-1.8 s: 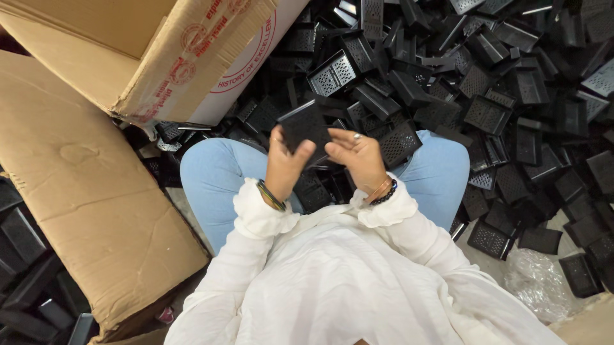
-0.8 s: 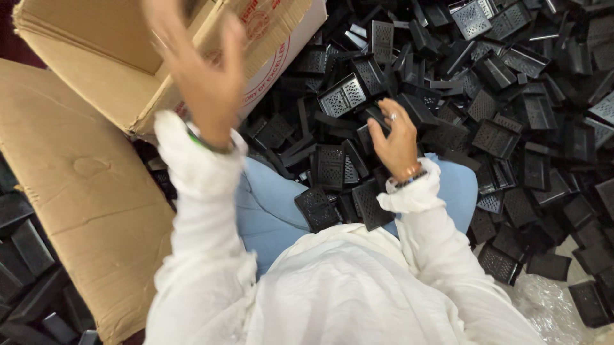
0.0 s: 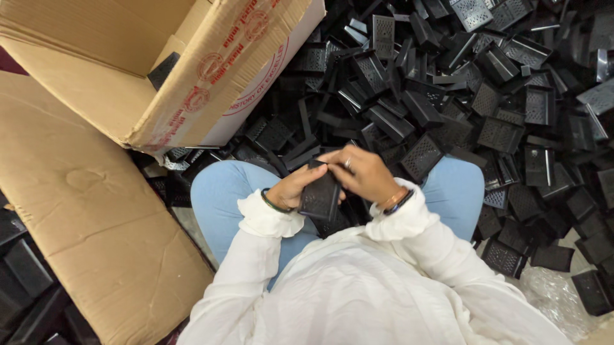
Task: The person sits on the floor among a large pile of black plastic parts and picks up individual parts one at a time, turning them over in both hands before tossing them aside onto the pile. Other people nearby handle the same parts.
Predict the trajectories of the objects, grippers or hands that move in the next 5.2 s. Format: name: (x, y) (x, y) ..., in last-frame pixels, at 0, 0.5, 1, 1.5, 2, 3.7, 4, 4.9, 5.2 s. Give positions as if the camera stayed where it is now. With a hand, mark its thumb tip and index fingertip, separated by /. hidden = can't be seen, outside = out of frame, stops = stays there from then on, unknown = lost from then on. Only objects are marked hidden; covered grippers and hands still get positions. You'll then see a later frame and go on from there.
black perforated plastic part: (320, 195) (263, 144) (336, 198) (343, 180) (341, 185) hidden hidden hidden hidden
black perforated plastic part: hidden hidden (360, 162) (349, 173) (344, 183) hidden hidden hidden hidden
black perforated plastic part: hidden hidden hidden hidden hidden hidden hidden (284, 152) (265, 151)
left hand: (318, 160)/(337, 158) (254, 123)/(259, 117) (314, 153)/(342, 164) (321, 160)/(335, 152) (306, 158)/(328, 145) (283, 106)/(257, 83) (308, 146)/(303, 136) (272, 139)/(267, 119) (245, 129)/(249, 125)
right hand: (334, 162)/(332, 155) (329, 91)/(331, 85) (373, 165)/(376, 159) (347, 201)/(357, 174) (342, 208)/(347, 179) (377, 58)/(399, 12) outside (316, 140)/(316, 135) (313, 128)/(317, 114)

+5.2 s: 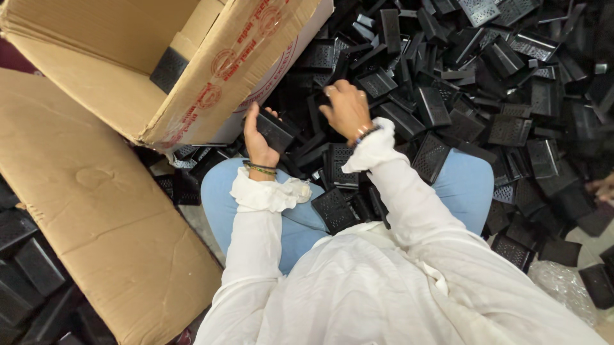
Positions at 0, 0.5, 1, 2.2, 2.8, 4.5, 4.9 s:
black perforated plastic part: (273, 130) (281, 124) (280, 126) (314, 163) (355, 167) outside hidden
black perforated plastic part: hidden hidden hidden (380, 138) (384, 141) outside hidden
black perforated plastic part: hidden hidden hidden (429, 88) (429, 88) (436, 90) (344, 134)
left hand: (254, 108)/(257, 104) (265, 101)/(265, 97) (250, 101)/(262, 101) (304, 128)/(312, 131) (334, 128)/(355, 124) outside (320, 108)/(332, 101)
right hand: (322, 106)/(326, 91) (358, 144)/(364, 131) (422, 101)/(443, 80) (395, 150)/(395, 135) (376, 166)/(389, 132) (412, 111)/(420, 96) (359, 160)/(357, 146)

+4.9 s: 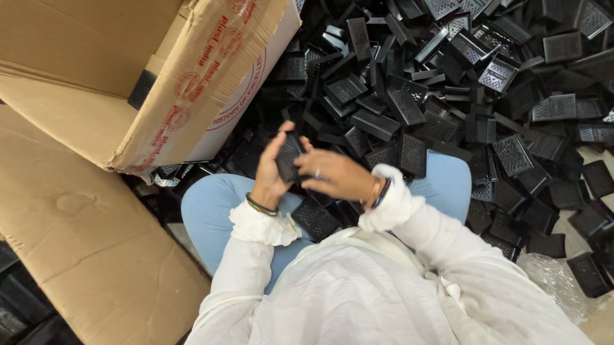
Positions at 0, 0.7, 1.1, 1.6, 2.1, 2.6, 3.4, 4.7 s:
black perforated plastic part: (290, 158) (281, 144) (303, 145) (173, 146) (85, 122) (25, 132) (240, 155) (278, 146)
black perforated plastic part: hidden (380, 65) (326, 143) (342, 139) (338, 141) (329, 140) outside (302, 165)
left hand: (275, 132)/(286, 125) (265, 120)/(264, 120) (307, 140)/(315, 125) (200, 163)/(123, 120) (175, 120)/(51, 112) (122, 118)/(16, 109) (282, 154)/(236, 134) (288, 140)/(277, 122)
right hand: (308, 180)/(305, 168) (377, 65)/(385, 55) (327, 157)/(328, 143) (333, 158)/(344, 135) (335, 157)/(346, 135) (326, 155)/(337, 131) outside (292, 174)/(294, 144)

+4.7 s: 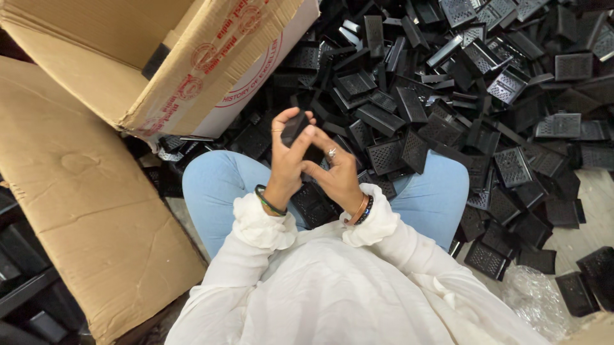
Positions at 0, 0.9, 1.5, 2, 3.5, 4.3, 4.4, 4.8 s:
black perforated plastic part: hidden (328, 97) (293, 154) (308, 141) outside hidden hidden hidden
black perforated plastic part: hidden hidden hidden (323, 128) outside hidden hidden hidden
black perforated plastic part: (355, 84) (355, 84) (355, 84) (355, 84) (347, 92) (301, 138) (284, 124) (270, 116)
left hand: (303, 128)/(294, 110) (263, 97)/(269, 88) (287, 137)/(284, 123) (317, 128)/(319, 126) outside (297, 129)/(306, 118) (279, 119)/(279, 101) (239, 100)/(257, 98)
right hand: (304, 160)/(308, 132) (332, 112)/(334, 106) (370, 99)/(377, 97) (324, 152)/(339, 118) (338, 111)/(351, 87) (341, 110)/(342, 101) (367, 78)/(372, 72) (424, 88)/(430, 84)

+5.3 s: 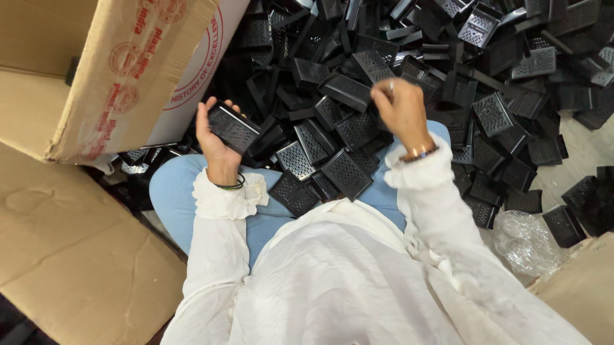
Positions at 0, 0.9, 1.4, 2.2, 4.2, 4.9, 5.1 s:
black perforated plastic part: (233, 127) (291, 139) (281, 153) (269, 145) hidden hidden hidden
black perforated plastic part: hidden (308, 143) (291, 147) (281, 145) hidden hidden hidden
black perforated plastic part: (346, 92) (346, 92) (346, 92) (346, 92) (341, 96) (261, 157) (293, 193)
black perforated plastic part: (357, 130) (357, 130) (357, 130) (357, 130) (357, 130) (348, 133) (345, 115)
left hand: (200, 106)/(214, 100) (291, 122)/(293, 123) (265, 121)/(271, 128) (218, 130)/(259, 107) unknown
right hand: (372, 89)/(374, 84) (301, 137)/(304, 107) (294, 159)/(296, 124) (287, 168)/(285, 140) (343, 117)/(353, 89) (341, 153)/(345, 127) (349, 134)/(356, 121)

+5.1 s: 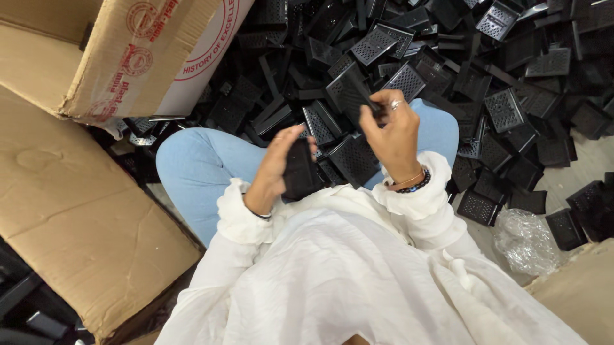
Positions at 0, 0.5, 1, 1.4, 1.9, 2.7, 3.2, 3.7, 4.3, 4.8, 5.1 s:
black perforated plastic part: (299, 171) (292, 145) (296, 141) (277, 134) hidden hidden hidden hidden hidden hidden hidden
black perforated plastic part: (357, 98) (311, 120) (303, 140) (284, 136) hidden hidden hidden hidden hidden hidden hidden
black perforated plastic part: (303, 179) (303, 179) (303, 179) (303, 179) (303, 179) (245, 123) (268, 137) (288, 143) (276, 134) hidden hidden
black perforated plastic part: (354, 159) (354, 159) (354, 159) (354, 159) (354, 159) (354, 159) (325, 134) (299, 142) (285, 134) hidden hidden
left hand: (293, 128)/(299, 128) (264, 116)/(287, 102) (266, 120)/(287, 101) (276, 117)/(272, 91) (176, 41)/(144, 45) (236, 102)/(235, 88) (224, 111)/(257, 102) (257, 121)/(282, 106) (267, 112)/(270, 94) (243, 69)/(221, 77) (221, 46)/(177, 21)
right hand: (359, 111)/(367, 99) (305, 149)/(317, 110) (299, 166)/(303, 130) (312, 142)/(302, 130) (301, 156)/(299, 138) (340, 123)/(347, 113) (321, 155)/(328, 127) (292, 162)/(296, 133) (309, 139)/(297, 130) (315, 129)/(319, 112) (292, 172)/(297, 145)

